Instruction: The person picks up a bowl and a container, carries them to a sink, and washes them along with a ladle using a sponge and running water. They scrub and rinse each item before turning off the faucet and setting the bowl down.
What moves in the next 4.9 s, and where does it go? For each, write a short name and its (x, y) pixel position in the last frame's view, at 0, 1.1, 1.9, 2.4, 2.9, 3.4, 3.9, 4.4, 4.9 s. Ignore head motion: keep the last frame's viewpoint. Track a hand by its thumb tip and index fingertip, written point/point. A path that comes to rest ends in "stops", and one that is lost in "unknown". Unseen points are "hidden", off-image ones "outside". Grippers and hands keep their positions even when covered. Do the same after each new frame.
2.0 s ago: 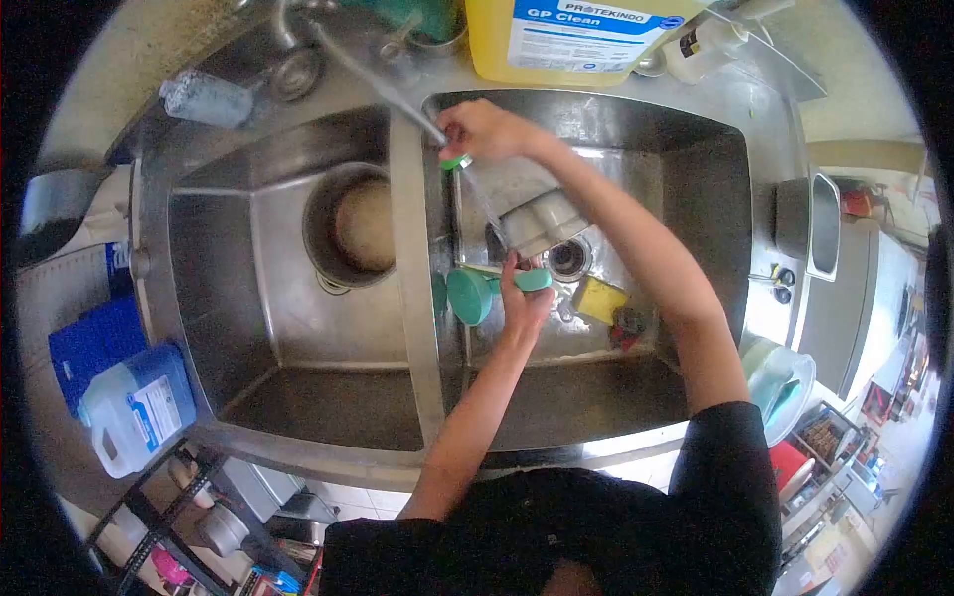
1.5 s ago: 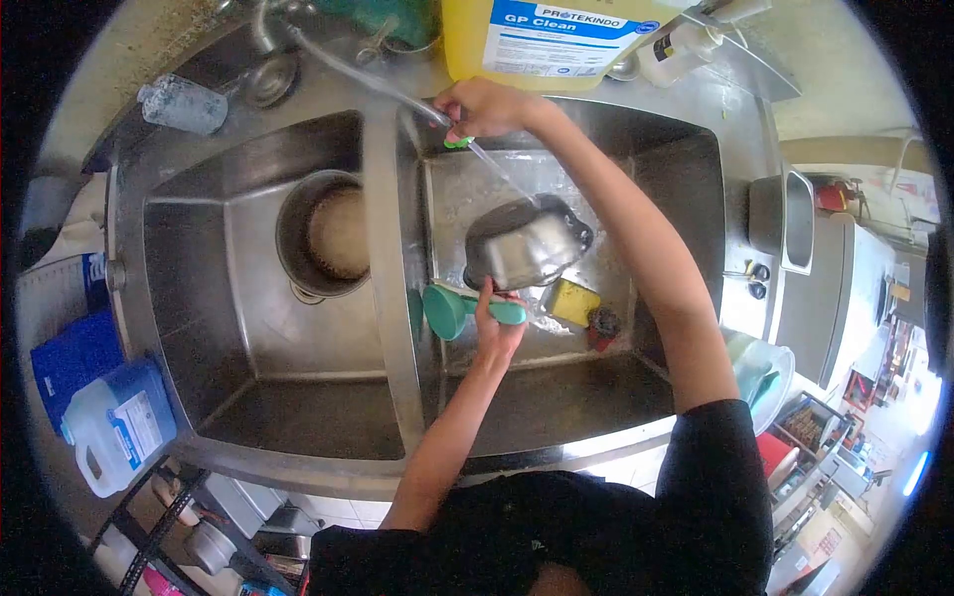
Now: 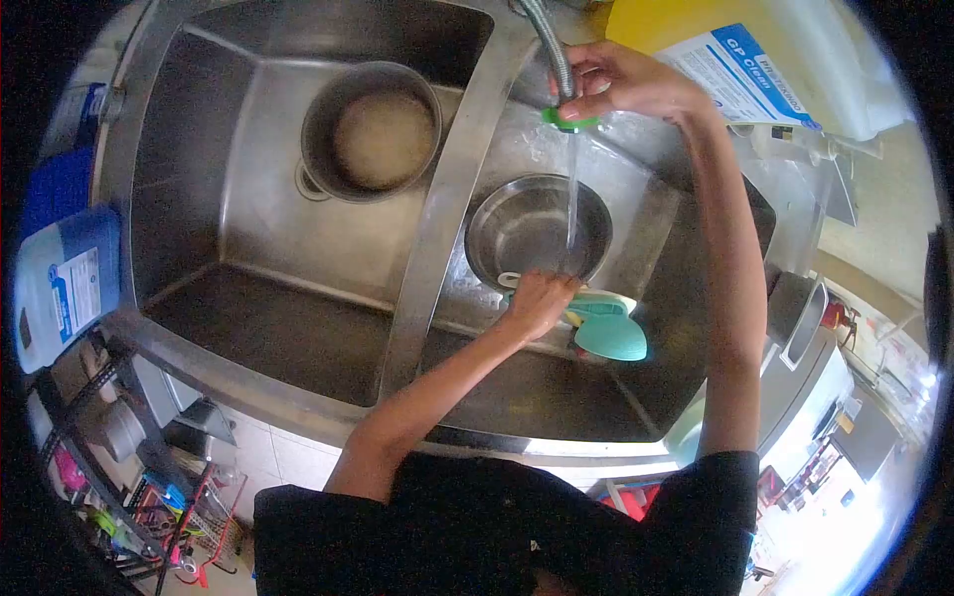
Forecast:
stainless steel bowl: (538, 234) (527, 240) (590, 317) (572, 345) (588, 352) (615, 351) (563, 391) (557, 316) (565, 285)
teal ladle with white rice paddle: (605, 328) (583, 329) (571, 276) (494, 294) (414, 296) (478, 267) (358, 374) (433, 307) (464, 280)
flexible faucet spout with green nozzle: (558, 63) (549, 55) (529, 40) (529, 31) stops
steel wool scourer with red pad: (589, 334) (589, 334) (589, 334) (589, 334) (589, 334) (589, 334) (589, 330) (589, 326) (607, 313)
left hand: (555, 298)/(568, 284) (541, 300)/(552, 287) (577, 319)/(568, 286) (541, 345)/(528, 317) (494, 340)/(505, 323) (536, 327)/(535, 301) (452, 387)/(464, 356) (507, 326)/(493, 303) (531, 295)/(506, 273)
right hand: (562, 121)/(558, 97) (545, 98)/(549, 74) (544, 97)/(549, 87) outside (732, 325)/(694, 299) (692, 367)/(672, 352) (643, 416)/(657, 366) (596, 336)/(612, 325) (624, 335)/(643, 312)

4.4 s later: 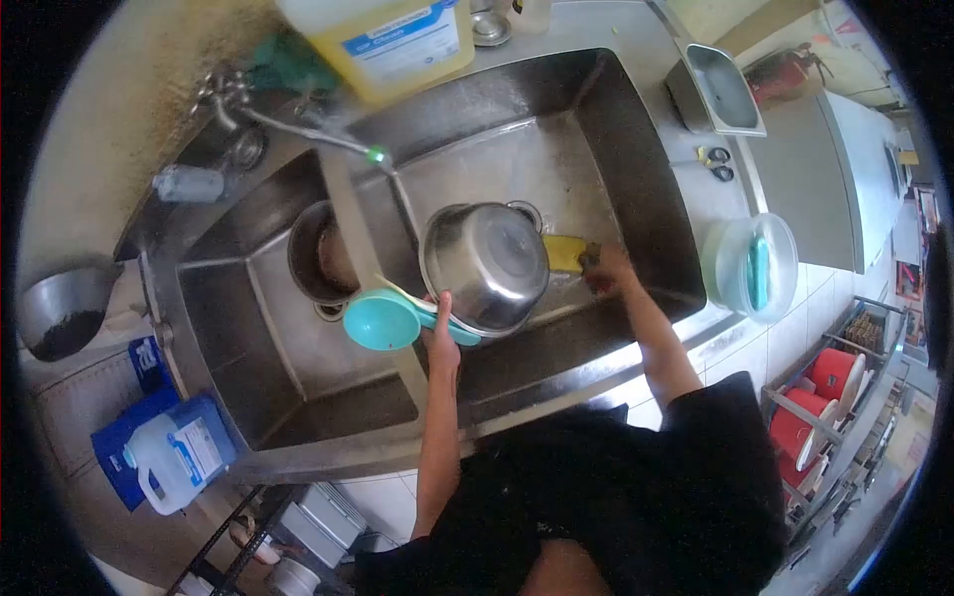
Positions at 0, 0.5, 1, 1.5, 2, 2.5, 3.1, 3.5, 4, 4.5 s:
stainless steel bowl: (484, 268) (491, 246) (485, 258) (478, 253) (475, 258) (482, 262) (476, 250) (468, 256) (462, 260) (456, 263)
teal ladle with white rice paddle: (392, 317) (409, 291) (389, 291) (385, 290) (381, 292) (380, 306) (389, 287) (376, 282) (364, 293) (352, 306)
yellow sponge: (562, 253) (562, 253) (562, 253) (562, 253) (562, 253) (566, 255) (525, 240) (506, 254) (547, 242) (519, 270)
steel wool scourer with red pad: (595, 265) (563, 235) (537, 243) (529, 244) (528, 236) (554, 240) (537, 211) (517, 220) (557, 203) (519, 231)
left hand: (445, 298)/(439, 292) (457, 268)/(447, 270) (450, 271)/(442, 265) (444, 265)/(437, 257) (441, 269)/(435, 261) (429, 284)/(434, 279) (454, 273)/(450, 267) (436, 274)/(439, 267) unknown
right hand: (590, 267)/(599, 248) (558, 243)/(562, 215) (538, 251)/(542, 228) (533, 253)/(536, 228) (535, 247)/(533, 223) (561, 251)/(551, 228) (538, 231)/(546, 197) (531, 236)/(525, 200) (563, 224)/(566, 202) (542, 241)/(537, 216)

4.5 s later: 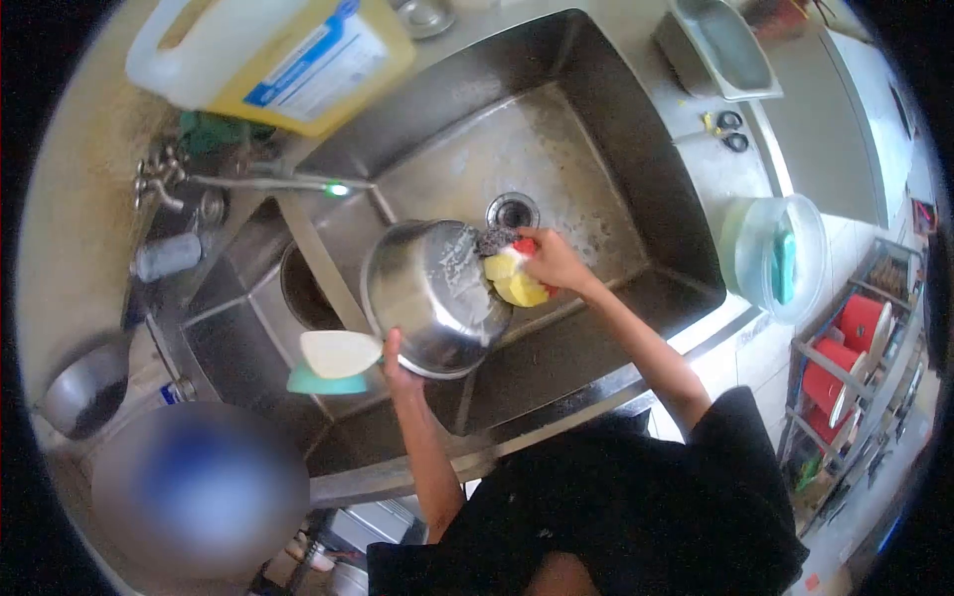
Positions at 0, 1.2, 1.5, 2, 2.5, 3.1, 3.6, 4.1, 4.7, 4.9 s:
stainless steel bowl: (437, 298) (370, 332) (377, 336) (378, 339) (390, 338) (481, 275) (483, 258) (484, 243) (443, 230) (441, 224)
teal ladle with white rice paddle: (337, 365) (311, 422) (313, 422) (312, 429) (306, 420) (415, 321) (420, 299) (425, 295) (409, 303) (413, 308)
yellow sponge: (514, 279) (191, 510) (252, 458) (274, 442) (430, 350) hidden hidden hidden hidden hidden
steel wool scourer with red pad: (505, 243) (418, 300) (439, 295) (450, 330) (490, 258) (600, 134) (703, 24) stops
left hand: (389, 329)/(396, 313) (336, 379)/(338, 364) (343, 378)/(345, 368) (343, 381)/(344, 371) (339, 380)/(343, 362) (461, 295)/(466, 293) (461, 274)/(465, 277) (460, 259)/(467, 260) (427, 258)/(445, 240) (418, 261)/(436, 240)
right hand: (530, 255)/(522, 224) (423, 324)/(405, 295) (449, 315)/(442, 294) (452, 345)/(443, 324) (497, 271)/(490, 256) (613, 6)/outside (165, 190)/(166, 170) (321, 166)/(318, 173) (305, 217)/(302, 206) (316, 215)/(312, 203)

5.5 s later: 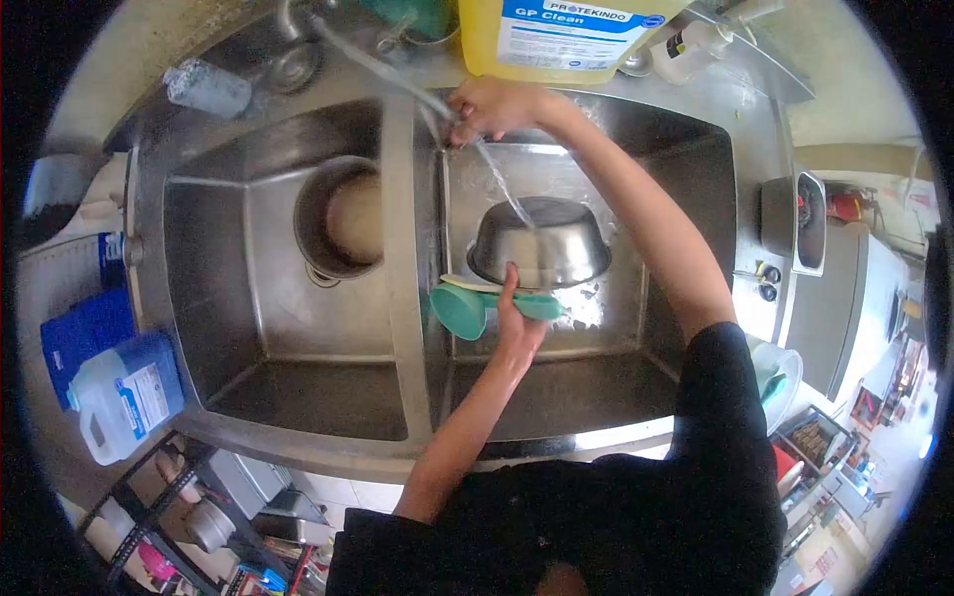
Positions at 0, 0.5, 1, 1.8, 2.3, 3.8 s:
stainless steel bowl: (538, 244) (547, 275) (525, 263) (508, 261) (505, 253) (506, 248)
teal ladle with white rice paddle: (468, 307) (646, 316) (630, 302) (608, 305) (574, 322) (548, 331)
flexible faucet spout with green nozzle: (423, 97) (441, 98) (434, 99) (438, 100) (437, 112) (437, 112)
left hand: (509, 269)/(531, 264) (604, 319)/(598, 303) (582, 310)/(580, 286) (564, 300)/(563, 297) (553, 301)/(554, 304) (528, 307)/(526, 302)
right hand: (455, 141)/(466, 123) (456, 134)/(462, 118) (449, 140)/(454, 124) (447, 140)/(447, 118) (509, 188)/(502, 170) (517, 279)/(502, 280)

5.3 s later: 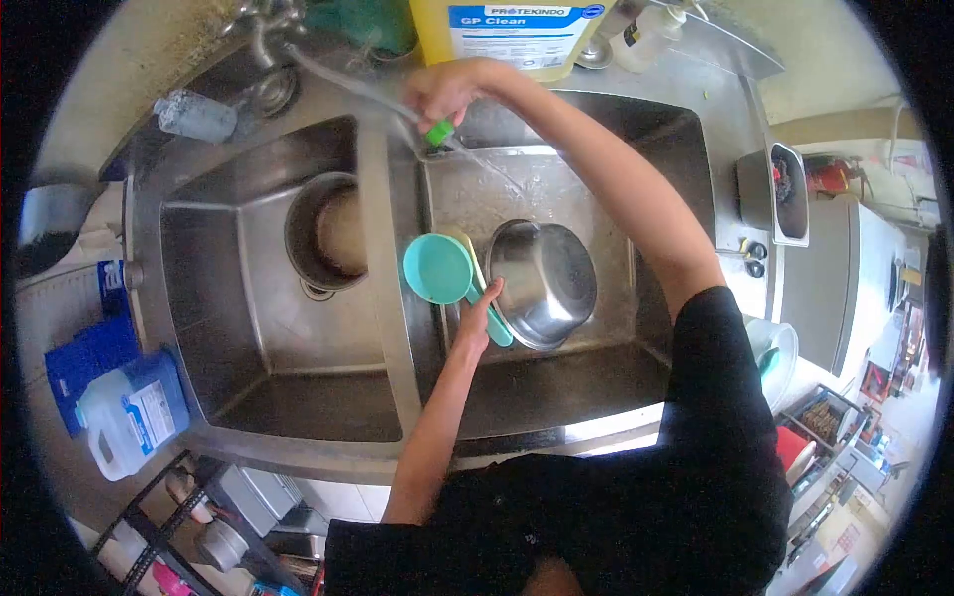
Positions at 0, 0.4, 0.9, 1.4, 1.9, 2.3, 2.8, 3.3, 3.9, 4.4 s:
stainless steel bowl: (541, 283) (546, 274) (546, 280) (549, 273) (545, 281) (535, 282) (555, 302) (567, 327) (533, 337) (579, 330)
teal ladle with white rice paddle: (446, 273) (449, 278) (459, 268) (469, 261) (463, 255) (473, 251) (470, 253) (476, 287) (450, 298) (435, 282)
flexible faucet spout with green nozzle: (392, 104) (390, 105) (358, 139) (356, 140) (379, 115) (374, 112) (364, 135) (365, 112) stops
left hand: (498, 284)/(489, 277) (503, 276)/(507, 276) (513, 273)/(509, 276) (522, 267)/(506, 264) (513, 269)/(503, 273) (515, 271)/(507, 278) (526, 274)/(523, 279) (531, 313)/(540, 316) (507, 327)/(517, 322) (480, 316)/(490, 308)
right hand: (417, 137)/(417, 128) (414, 136)/(426, 126) (383, 183)/(391, 170) (383, 180)/(388, 168) (464, 271)/(461, 269) (408, 132)/(400, 144) (377, 167)/(387, 164) (277, 32)/(292, 0) outside/(284, 8) (663, 275)/(624, 278)

